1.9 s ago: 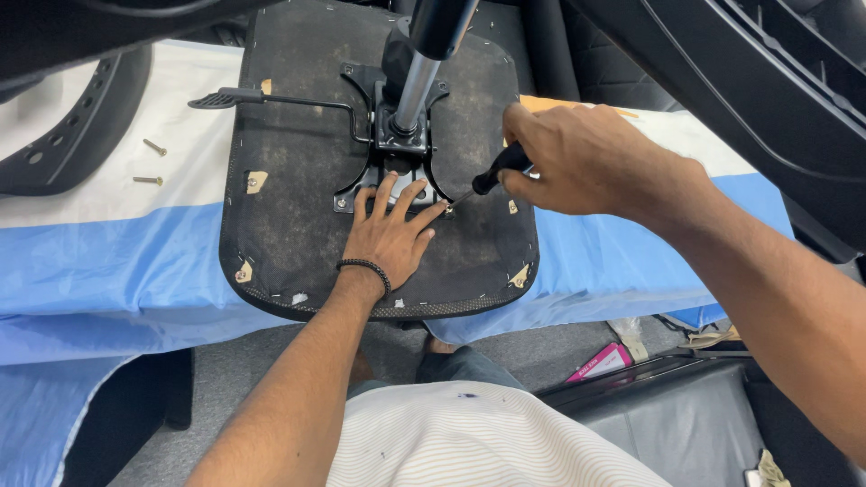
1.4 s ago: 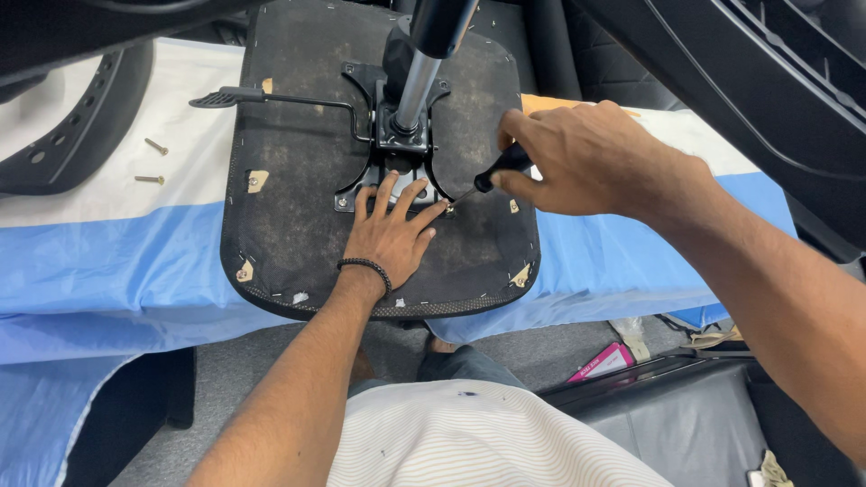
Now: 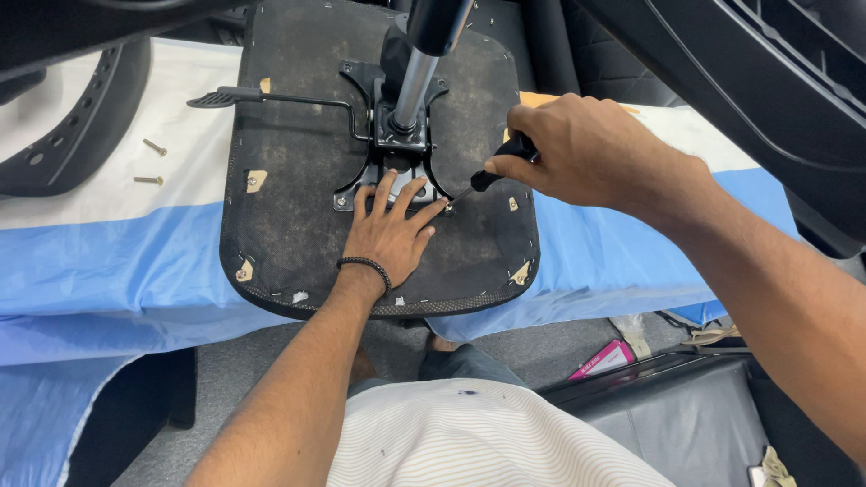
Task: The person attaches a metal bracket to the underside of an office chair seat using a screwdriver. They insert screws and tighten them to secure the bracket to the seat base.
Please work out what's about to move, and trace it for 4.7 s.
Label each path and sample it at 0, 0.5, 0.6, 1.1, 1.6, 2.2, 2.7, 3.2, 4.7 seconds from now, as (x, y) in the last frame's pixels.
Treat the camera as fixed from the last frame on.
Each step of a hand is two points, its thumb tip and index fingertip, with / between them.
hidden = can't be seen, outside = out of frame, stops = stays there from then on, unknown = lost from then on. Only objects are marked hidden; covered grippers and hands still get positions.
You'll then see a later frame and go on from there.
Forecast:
right hand: (500, 168)/(532, 143) (505, 157)/(507, 149) (503, 158)/(503, 149) (529, 162)/(507, 130) (505, 152)/(508, 137) (509, 162)/(504, 150) (508, 163)/(503, 129) (494, 163)/(512, 126) (544, 143)/(526, 117)

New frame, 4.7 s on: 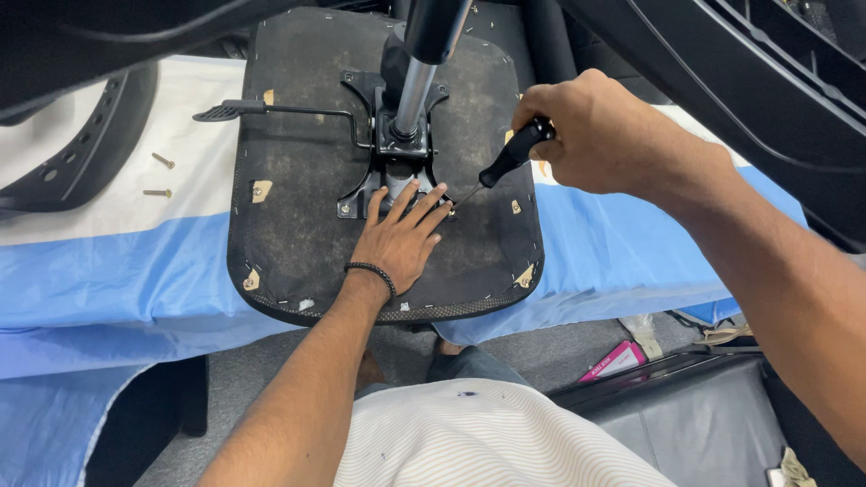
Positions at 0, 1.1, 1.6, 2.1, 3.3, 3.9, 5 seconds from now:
left hand: (436, 236)/(446, 206) (437, 237)/(447, 206) (439, 236)/(449, 206) (469, 200)/(456, 207) (470, 207)/(458, 199) (464, 201)/(462, 199) (472, 196)/(471, 196)
right hand: (544, 149)/(525, 124) (509, 139)/(531, 130) (510, 113)/(530, 116) (499, 127)/(516, 121) (514, 143)/(529, 128) (518, 148)/(524, 125) (509, 153)/(515, 117)

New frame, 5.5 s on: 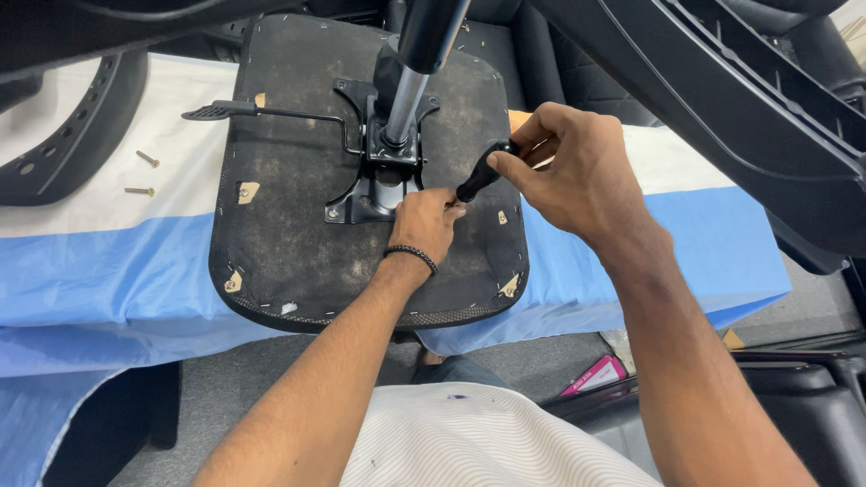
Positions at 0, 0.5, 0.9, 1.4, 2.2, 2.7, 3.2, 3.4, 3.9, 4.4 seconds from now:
left hand: (463, 206)/(459, 205) (450, 211)/(464, 198) (458, 207)/(461, 205) (457, 210)/(461, 206) (452, 210)/(448, 212) (446, 215)/(444, 218) (442, 218)/(437, 213) (442, 218)/(437, 217) (432, 226)/(436, 217) (450, 221)/(434, 219)
right hand: (496, 158)/(515, 146) (502, 166)/(503, 138) (490, 169)/(496, 128) (501, 163)/(528, 154) (479, 160)/(509, 139) (496, 163)/(497, 140) (490, 154)/(537, 165) (493, 157)/(501, 131) (486, 160)/(521, 152) (493, 150)/(498, 113)

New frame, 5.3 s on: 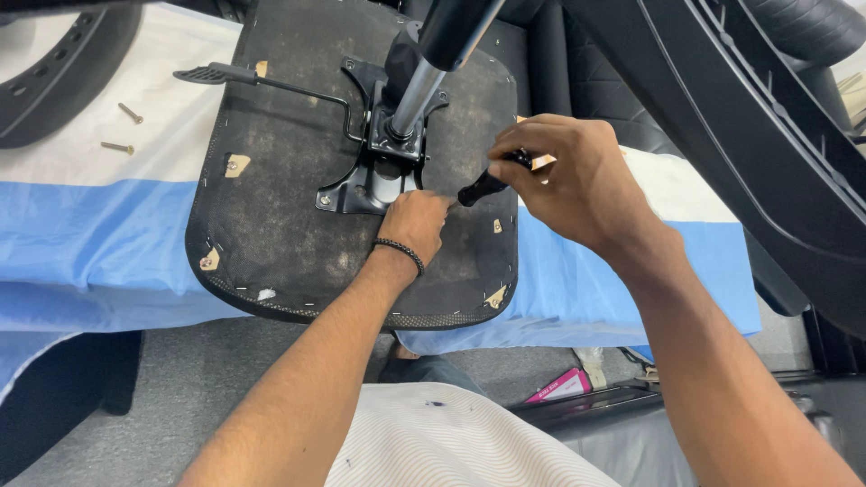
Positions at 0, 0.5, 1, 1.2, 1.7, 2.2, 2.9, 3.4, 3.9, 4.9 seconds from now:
black-handled screwdriver: (480, 187) (486, 187) (484, 194) (483, 199) (485, 204) (478, 210) (478, 212) (480, 209) stops
left hand: (435, 217)/(447, 206) (441, 222)/(434, 220) (428, 225)/(436, 215) (432, 221)/(437, 214) (440, 224)/(445, 212) (422, 233)/(421, 222) (423, 234)/(426, 230) stops
right hand: (493, 170)/(491, 150) (514, 182)/(511, 150) (497, 179)/(509, 151) (498, 192)/(519, 184) (502, 214)/(511, 187) (484, 210)/(514, 203) (494, 229)/(511, 195) (481, 212)/(518, 198) (487, 195)/(510, 195) (485, 213)/(496, 189)

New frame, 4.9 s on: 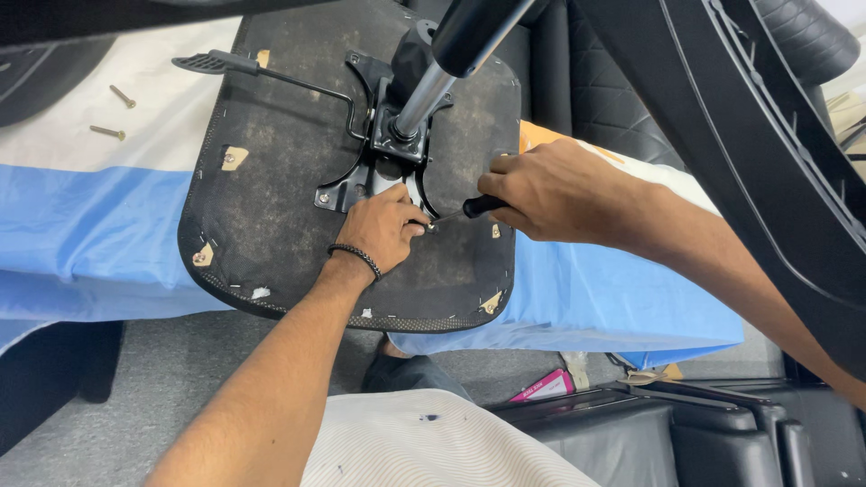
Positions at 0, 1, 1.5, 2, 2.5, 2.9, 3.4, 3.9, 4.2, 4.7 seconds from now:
black-handled screwdriver: (480, 206) (476, 211) (477, 210) (477, 210) (476, 209) (476, 205) (476, 195) (302, 220) (272, 216) (277, 225)
left hand: (422, 229)/(423, 226) (421, 231)/(422, 228) (422, 234)/(426, 228) (419, 239)/(419, 225) (422, 235)/(422, 229) (421, 229)/(422, 228) (392, 223)/(399, 214) (202, 185)/(202, 172) (155, 172)/(145, 146) (141, 142)/(145, 135)
right hand: (489, 214)/(501, 190) (486, 215)/(512, 214) (492, 226)/(497, 198) (505, 215)/(498, 202) (499, 211)/(512, 215) (497, 214)/(503, 214) (503, 213)/(502, 192) (316, 255)/(316, 229) (277, 251)/(288, 228) (288, 253)/(294, 235)

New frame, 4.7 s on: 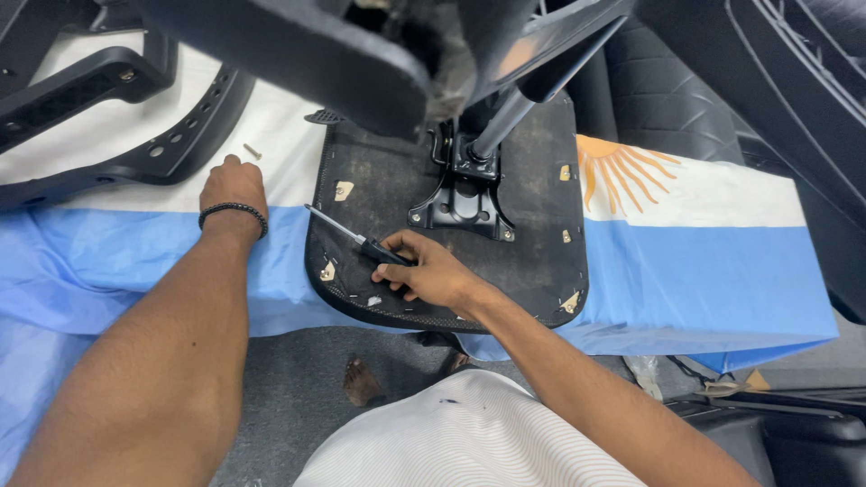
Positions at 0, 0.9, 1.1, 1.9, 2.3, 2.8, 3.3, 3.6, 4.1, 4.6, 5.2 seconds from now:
black-handled screwdriver: (368, 246) (393, 259) (403, 262) (494, 264) (526, 258) (537, 256) (546, 245) (545, 239) (537, 200) (495, 180) (501, 181)
metal screw: (248, 187) (266, 196) (334, 211) (467, 223) (510, 215) (523, 218) (507, 199) (486, 191) (452, 156) hidden hidden
left hand: (244, 189)/(246, 183) (277, 195)/(265, 191) (345, 213)/(332, 203) (471, 226)/(471, 213) (515, 222)/(511, 206) (528, 225)/(524, 213) (510, 204)/(513, 189) (493, 196)/(488, 183) (460, 158)/(454, 150) (459, 156)/(456, 150) (438, 151)/(435, 138)
right hand: (381, 269)/(381, 255) (410, 281)/(402, 268) (419, 284)/(408, 273) (505, 276)/(490, 269) (541, 267)/(521, 262) (549, 262)/(531, 260) (563, 259)/(544, 254) (562, 253)/(544, 248) (552, 216)/(536, 209) (512, 206)/(501, 190) (501, 226)/(511, 163)

